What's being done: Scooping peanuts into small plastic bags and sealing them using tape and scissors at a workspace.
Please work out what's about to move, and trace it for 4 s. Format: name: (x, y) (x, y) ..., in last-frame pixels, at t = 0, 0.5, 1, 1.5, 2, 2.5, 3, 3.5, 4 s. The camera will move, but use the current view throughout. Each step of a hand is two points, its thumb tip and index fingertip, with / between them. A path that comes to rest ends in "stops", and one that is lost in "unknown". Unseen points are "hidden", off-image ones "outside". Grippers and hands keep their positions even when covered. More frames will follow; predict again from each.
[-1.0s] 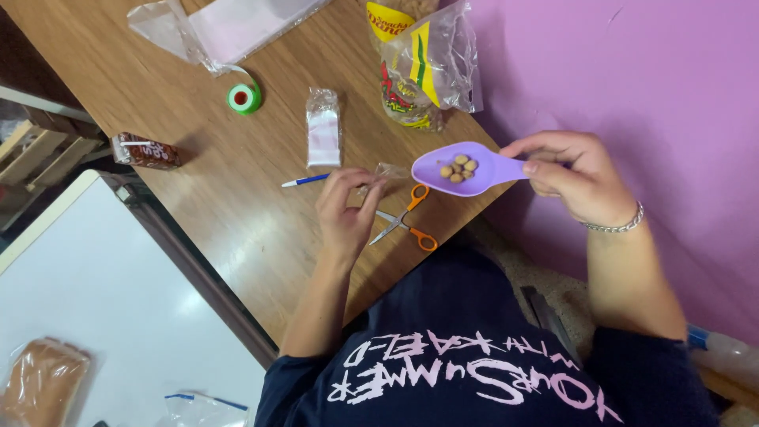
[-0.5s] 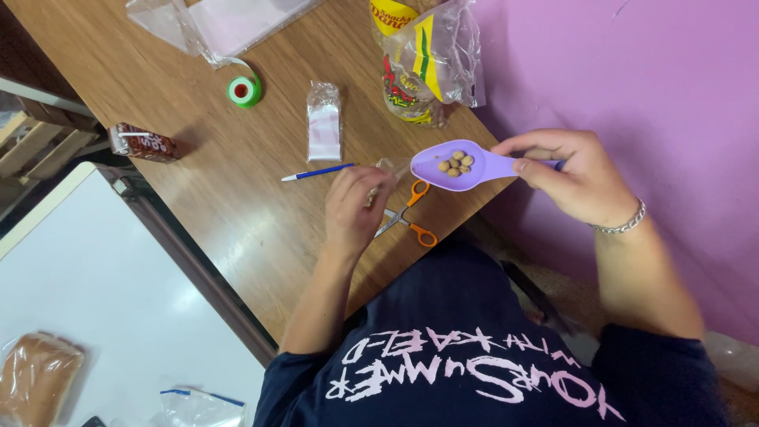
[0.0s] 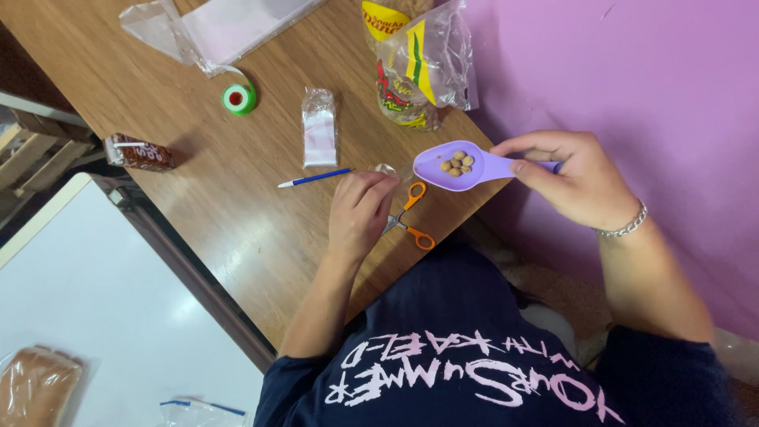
purple plastic scoop: (471, 166) (469, 174) (447, 183) (420, 179) (415, 170) (423, 123) (400, 123) (403, 126) (418, 108)
small clear plastic bag: (385, 178) (400, 180) (397, 189) (373, 189) (360, 191) (326, 185) (370, 189) (384, 184) (389, 170)
scoopful of round peanuts: (457, 164) (453, 173) (420, 181) (388, 181) hidden hidden hidden (385, 194) (389, 176)
left hand: (392, 182)/(395, 180) (402, 185)/(400, 178) (409, 194)/(402, 167) (392, 185)/(383, 165) (376, 181)/(369, 166) (342, 180)/(326, 161) (375, 191)/(359, 170) (385, 183)/(379, 168) (376, 170)/(380, 157)
right hand: (514, 164)/(495, 155) (510, 170)/(488, 163) (473, 185)/(455, 169) (453, 201)/(437, 190) (460, 182)/(436, 161) (461, 150)/(446, 141) (406, 170)/(409, 179) (393, 172)/(401, 171) (407, 157)/(406, 151)

